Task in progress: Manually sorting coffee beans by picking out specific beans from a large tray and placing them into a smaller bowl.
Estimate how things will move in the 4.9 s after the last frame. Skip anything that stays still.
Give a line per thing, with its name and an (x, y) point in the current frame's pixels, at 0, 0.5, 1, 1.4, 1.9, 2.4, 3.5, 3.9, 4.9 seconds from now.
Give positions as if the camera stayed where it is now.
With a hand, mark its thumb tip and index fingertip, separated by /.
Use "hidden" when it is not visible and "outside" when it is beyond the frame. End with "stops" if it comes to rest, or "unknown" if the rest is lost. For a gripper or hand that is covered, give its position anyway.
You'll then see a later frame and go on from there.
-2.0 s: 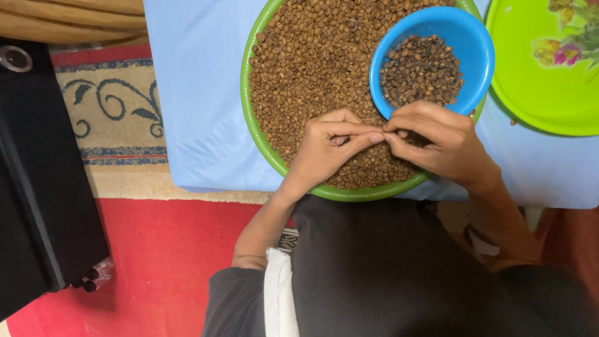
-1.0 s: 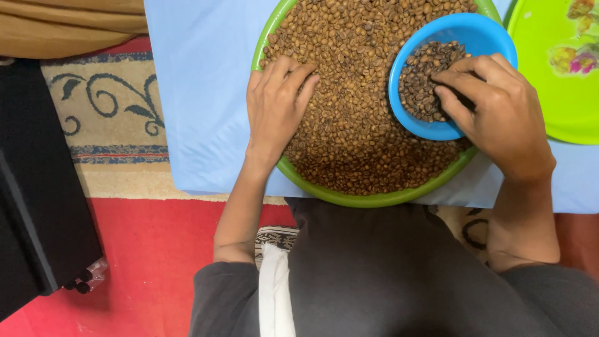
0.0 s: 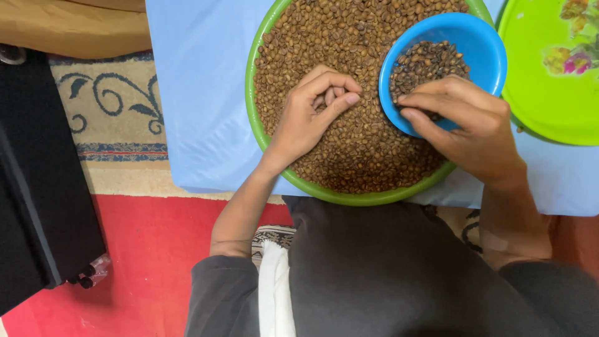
coffee bean: (360, 94) (370, 120) hidden hidden hidden hidden hidden hidden hidden
left hand: (356, 100)/(358, 95) (363, 123)/(365, 112) (329, 118)/(330, 110) (332, 102)/(325, 90) (334, 72)/(328, 71) (335, 84)/(331, 79) (354, 88)/(354, 81) (359, 94)/(357, 85) (368, 96)/(361, 64)
right hand: (408, 111)/(404, 99) (375, 121)/(375, 116) (423, 92)/(420, 79) (419, 93)/(418, 82) (420, 100)/(419, 85) (421, 99)/(420, 86) (416, 107)/(416, 93) stops

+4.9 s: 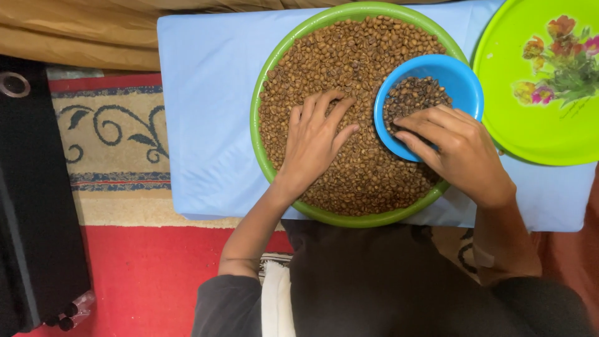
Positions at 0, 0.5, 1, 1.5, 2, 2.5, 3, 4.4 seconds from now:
left hand: (358, 126)/(351, 98) (345, 131)/(342, 117) (340, 128)/(334, 120) (297, 111)/(310, 91) (346, 149)/(343, 132) (354, 159)/(343, 135) (347, 198)/(341, 137) (353, 121)/(348, 115)
right hand: (403, 137)/(401, 122) (401, 138)/(399, 123) (401, 139)/(398, 125) (403, 140)/(402, 126) (403, 139)/(401, 126) (391, 167)/(394, 144) (396, 160)/(399, 142) (400, 153)/(399, 143)

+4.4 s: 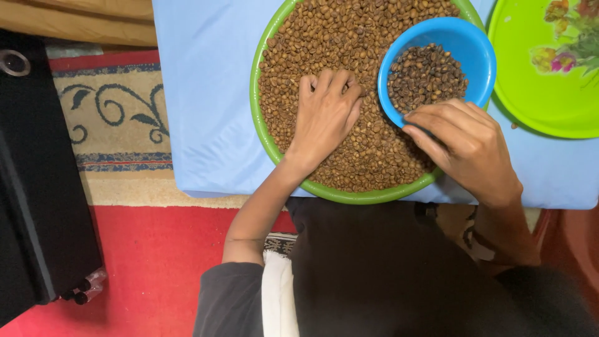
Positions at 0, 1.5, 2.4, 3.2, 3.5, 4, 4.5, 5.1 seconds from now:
left hand: (360, 96)/(354, 90) (364, 141)/(363, 131) (333, 111)/(345, 89) (301, 102)/(313, 74) (295, 116)/(296, 72) (261, 59)/(255, 33) (247, 47)/(242, 34) (245, 48)/(237, 20)
right hand: (409, 129)/(408, 119) (414, 120)/(409, 108) (428, 93)/(424, 78) (410, 104)/(406, 73) (412, 104)/(410, 79) (422, 109)/(416, 70) (425, 113)/(418, 70) (427, 114)/(422, 69)

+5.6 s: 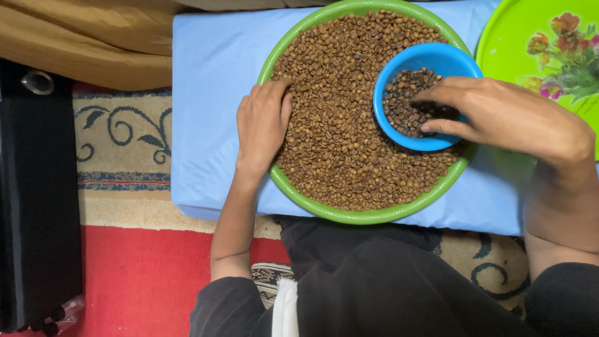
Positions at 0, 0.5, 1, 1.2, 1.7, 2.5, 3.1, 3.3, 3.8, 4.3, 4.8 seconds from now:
left hand: (288, 95)/(287, 80) (337, 130)/(330, 119) (357, 150)/(351, 102) (335, 125)/(343, 101) (314, 149)/(314, 102) (322, 107)/(322, 101) (327, 116)/(330, 104) (330, 112)/(327, 106) (327, 118)/(325, 111) (334, 121)/(339, 110) (328, 129)/(334, 113)
right hand: (433, 131)/(425, 98) (434, 133)/(424, 98) (422, 138)/(413, 106) (418, 135)/(412, 120) (352, 171)/(344, 152) (363, 182)/(354, 165) (416, 132)/(417, 103) (417, 137)/(414, 105) (415, 147)/(407, 112) (419, 145)/(411, 110) (423, 145)/(415, 111)

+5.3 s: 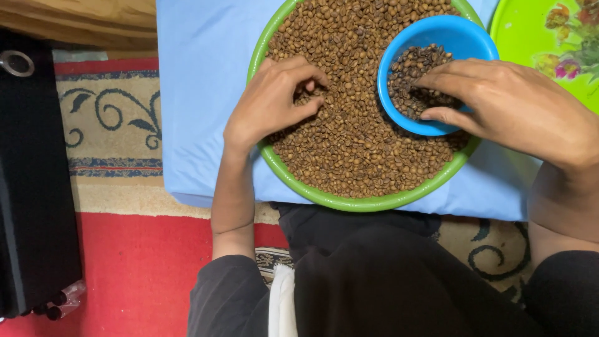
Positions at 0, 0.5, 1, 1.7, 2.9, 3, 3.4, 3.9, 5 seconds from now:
left hand: (318, 102)/(321, 87) (312, 129)/(315, 118) (325, 124)/(325, 109) (334, 109)/(331, 107) (376, 126)/(374, 121) (381, 123)/(382, 118) (378, 121)/(379, 110) (354, 131)/(358, 119) (329, 119)/(331, 109)
right hand: (432, 118)/(426, 82) (426, 118)/(419, 83) (425, 116)/(420, 80) (428, 120)/(427, 79) (423, 112)/(411, 91) (413, 120)/(396, 98) (399, 122)/(388, 105) (431, 95)/(431, 81) (434, 92)/(431, 77)

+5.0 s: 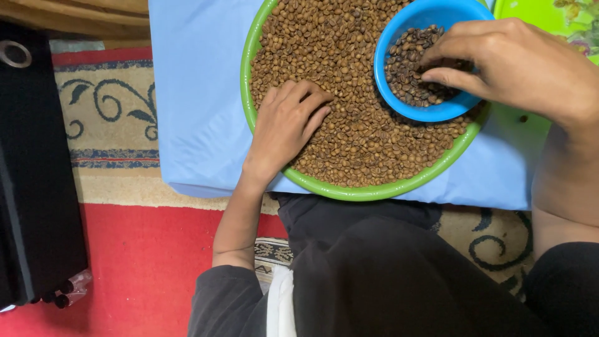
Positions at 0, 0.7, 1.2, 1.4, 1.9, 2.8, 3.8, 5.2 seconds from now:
left hand: (328, 109)/(329, 98) (344, 126)/(350, 105) (329, 97)/(329, 85) (337, 99)/(331, 92) (337, 105)/(334, 98) (393, 108)/(398, 95) (375, 93)/(374, 83) (298, 104)/(313, 81)
right hand: (437, 77)/(434, 60) (398, 127)/(391, 109) (376, 146)/(367, 127) (372, 131)/(359, 110) (365, 113)/(360, 107) (437, 73)/(433, 59) (405, 115)/(398, 101) (332, 124)/(327, 101)

